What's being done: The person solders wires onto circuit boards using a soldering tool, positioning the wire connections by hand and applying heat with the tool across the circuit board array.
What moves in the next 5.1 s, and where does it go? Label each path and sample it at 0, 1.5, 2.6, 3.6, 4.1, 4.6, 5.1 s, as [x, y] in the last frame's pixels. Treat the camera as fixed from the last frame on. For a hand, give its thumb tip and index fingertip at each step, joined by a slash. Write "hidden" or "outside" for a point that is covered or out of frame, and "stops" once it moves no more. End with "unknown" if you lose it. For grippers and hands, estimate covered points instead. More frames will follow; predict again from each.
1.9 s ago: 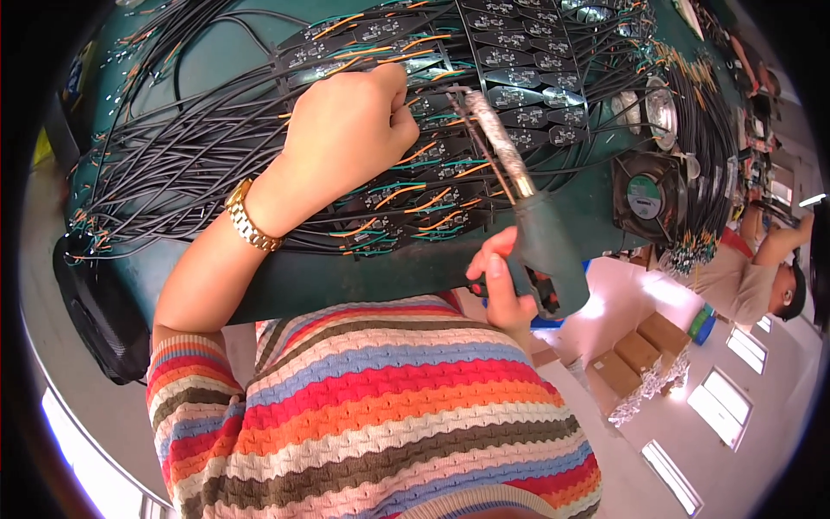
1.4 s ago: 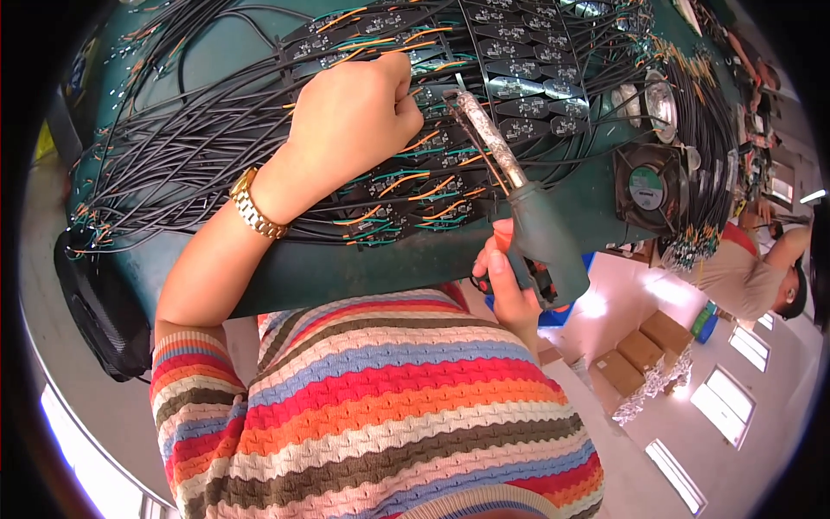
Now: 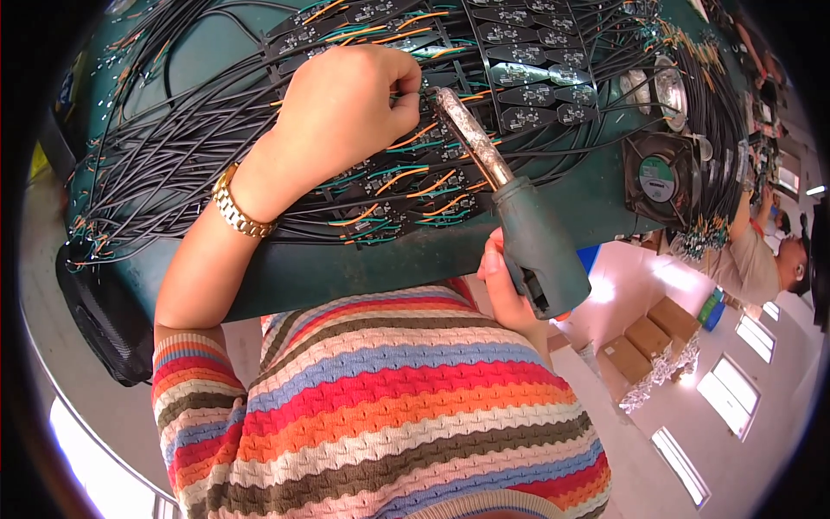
green soldering gun: [523, 208] [562, 206] [500, 181] [476, 174] [470, 176] [469, 182] [508, 165]
black cable with orange and green leads: hidden [193, 101] [171, 102] [178, 97] [178, 95] [172, 102] [170, 100]
left hand: [405, 97]/[401, 92] [358, 44]/[346, 30] [302, 83]/[286, 79] [310, 87]/[293, 87] [313, 90]/[298, 85] [318, 87]/[304, 80] [313, 88]/[298, 86]
right hand: [482, 261]/[482, 251] [513, 245]/[526, 227] [452, 241]/[458, 225] [435, 235]/[439, 222] [444, 242]/[434, 229] [439, 239]/[438, 224] [458, 228]/[463, 180]

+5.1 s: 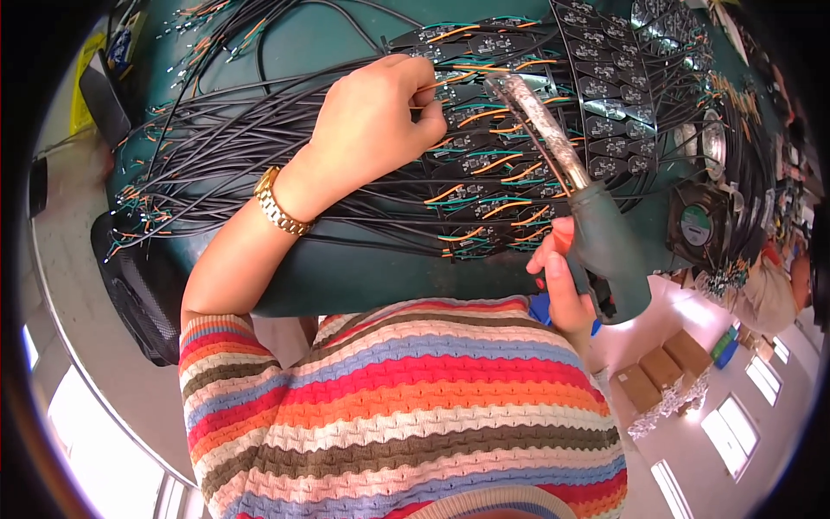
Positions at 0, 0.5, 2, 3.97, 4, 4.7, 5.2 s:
green soldering gun: [594, 210] [576, 203] [543, 193] [603, 204] [604, 205] [594, 195] [609, 183]
left hand: [429, 105]/[416, 100] [430, 103]/[416, 99] [427, 98]/[414, 92] [490, 86]/[479, 82] [491, 86]/[480, 82] [494, 92]/[482, 88] [494, 92]/[483, 88]
right hand: [546, 257]/[556, 216] [524, 252]/[536, 236] [513, 250]/[512, 236] [557, 244]/[564, 237] [558, 246]/[566, 239] [563, 243]/[568, 233] [580, 234]/[586, 222]

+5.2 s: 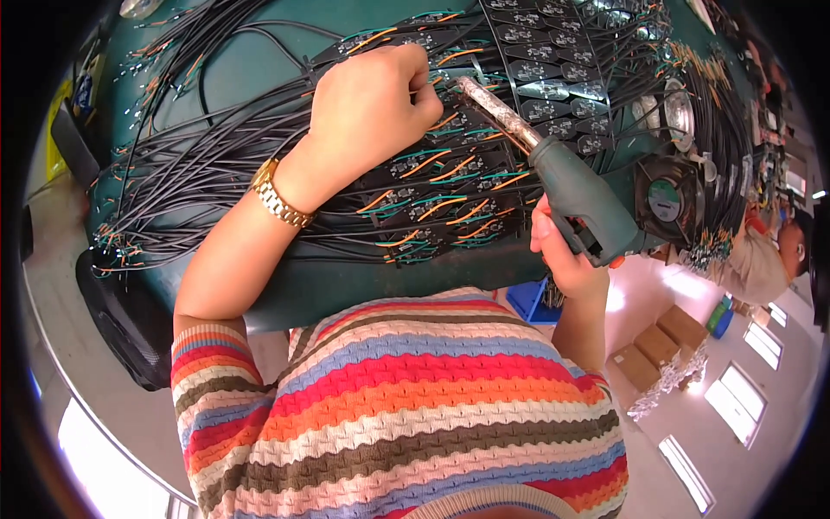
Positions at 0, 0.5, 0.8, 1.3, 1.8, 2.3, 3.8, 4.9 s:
green soldering gun: [558, 166] [556, 168] [555, 168] [570, 190] [553, 162] [542, 158] [536, 157] [577, 176]
right hand: [532, 224]/[537, 210] [534, 225]/[535, 211] [536, 225]/[534, 213] [546, 229]/[550, 202] [519, 216]/[529, 201] [515, 211]/[521, 188] [510, 214]/[514, 200] [537, 224]/[549, 191]

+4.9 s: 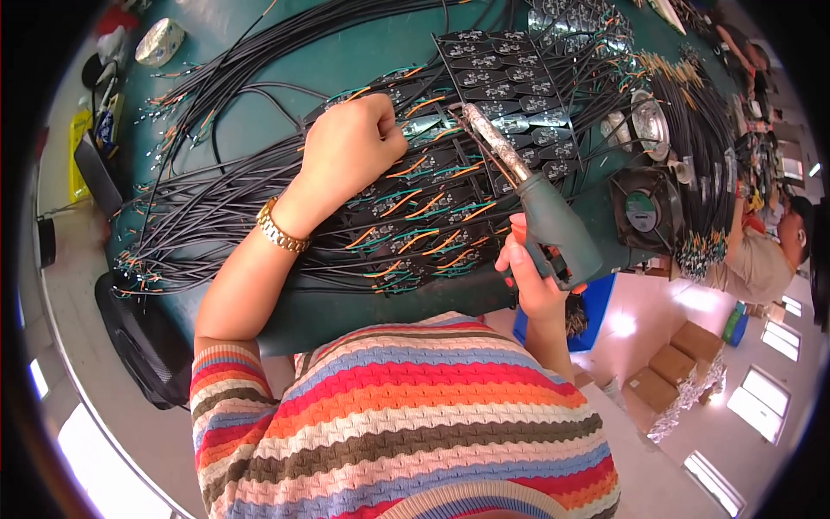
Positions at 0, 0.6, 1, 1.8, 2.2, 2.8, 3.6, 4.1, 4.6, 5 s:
green soldering gun: [541, 200] [557, 216] [546, 209] [519, 182] [508, 166] [463, 156] [412, 153] [410, 153] [465, 146] [459, 164]
black cable with orange and green leads: hidden hidden hidden [242, 162] [198, 171] [212, 169] stops
left hand: [390, 134]/[380, 133] [389, 132]/[380, 130] [356, 111]/[355, 106] [358, 126]/[359, 117] [302, 108]/[298, 113] [324, 134]/[316, 136] [321, 127]/[312, 127] [325, 130]/[315, 129] stops
right hand: [508, 249]/[516, 217] [520, 260]/[530, 226] [510, 256]/[520, 226] [482, 239]/[490, 217] [480, 227]/[483, 194] [443, 228]/[442, 195] [405, 225]/[414, 213] [403, 227]/[411, 210] [436, 220]/[445, 205] [438, 234]/[445, 223]

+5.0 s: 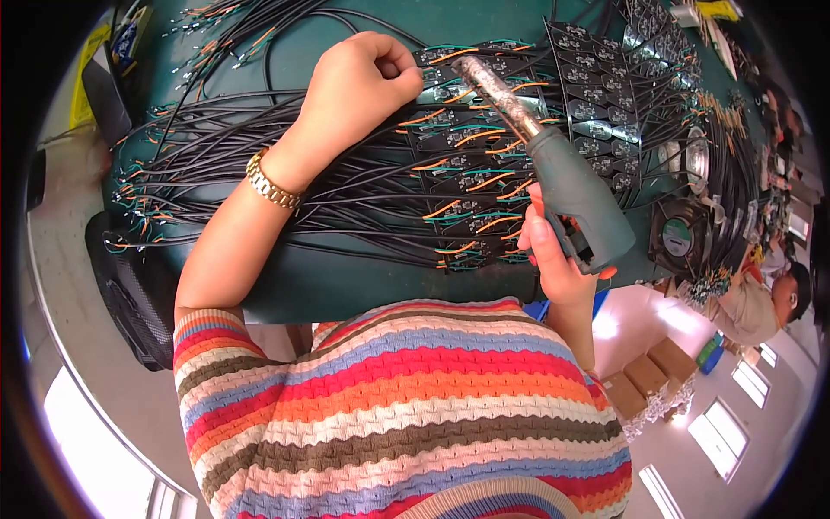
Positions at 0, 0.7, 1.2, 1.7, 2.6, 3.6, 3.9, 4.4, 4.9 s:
green soldering gun: [556, 157] [533, 157] [531, 160] [607, 176] [606, 174] [589, 165] [579, 168] [576, 168] [584, 165]
black cable with orange and green leads: hidden hidden hidden hidden [292, 32] [318, 70] [313, 72] stops
left hand: [412, 80]/[401, 76] [417, 90]/[406, 83] [417, 92]/[405, 85] [413, 90]/[404, 83] [462, 6]/[458, 6] [476, 79]/[468, 79] [475, 79]/[468, 77] [478, 83]/[471, 82] [479, 83]/[471, 84]
right hand: [520, 221]/[529, 212] [508, 223]/[517, 212] [509, 225]/[516, 213] [581, 228]/[575, 190] [571, 221]/[578, 208] [554, 216]/[563, 212] [549, 221]/[559, 214] [550, 220]/[559, 211] [561, 217]/[567, 205]

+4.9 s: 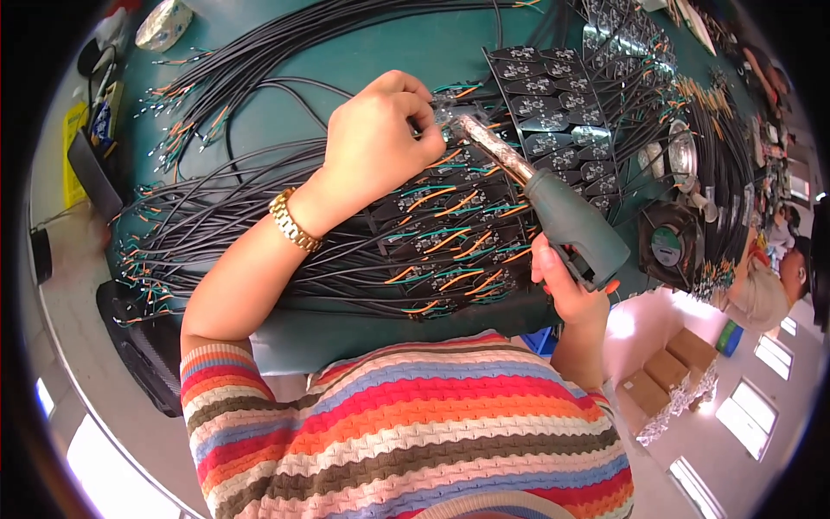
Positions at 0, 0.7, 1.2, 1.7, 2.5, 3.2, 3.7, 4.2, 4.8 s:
green soldering gun: [551, 195] [563, 186] [549, 175] [538, 172] [534, 171] [645, 263] [662, 325] [649, 304] [624, 300]
black circuit board panel: [558, 122] [558, 122] [558, 122] [558, 122] [558, 122] [558, 122] [594, 119] [460, 206] [465, 213]
left hand: [430, 129]/[422, 130] [427, 128]/[420, 129] [422, 111]/[412, 109] [423, 112]/[412, 110] [423, 112]/[410, 110] [444, 88]/[427, 84] [557, 33]/[540, 17] [393, 124]/[372, 89] [355, 11]/outside
right hand: [531, 253]/[537, 239] [543, 246]/[546, 217] [525, 237]/[532, 228] [521, 239]/[529, 225] [521, 234]/[528, 225] [615, 304]/[613, 265] [632, 344]/[637, 313] [617, 330]/[618, 295] [595, 333]/[589, 290]

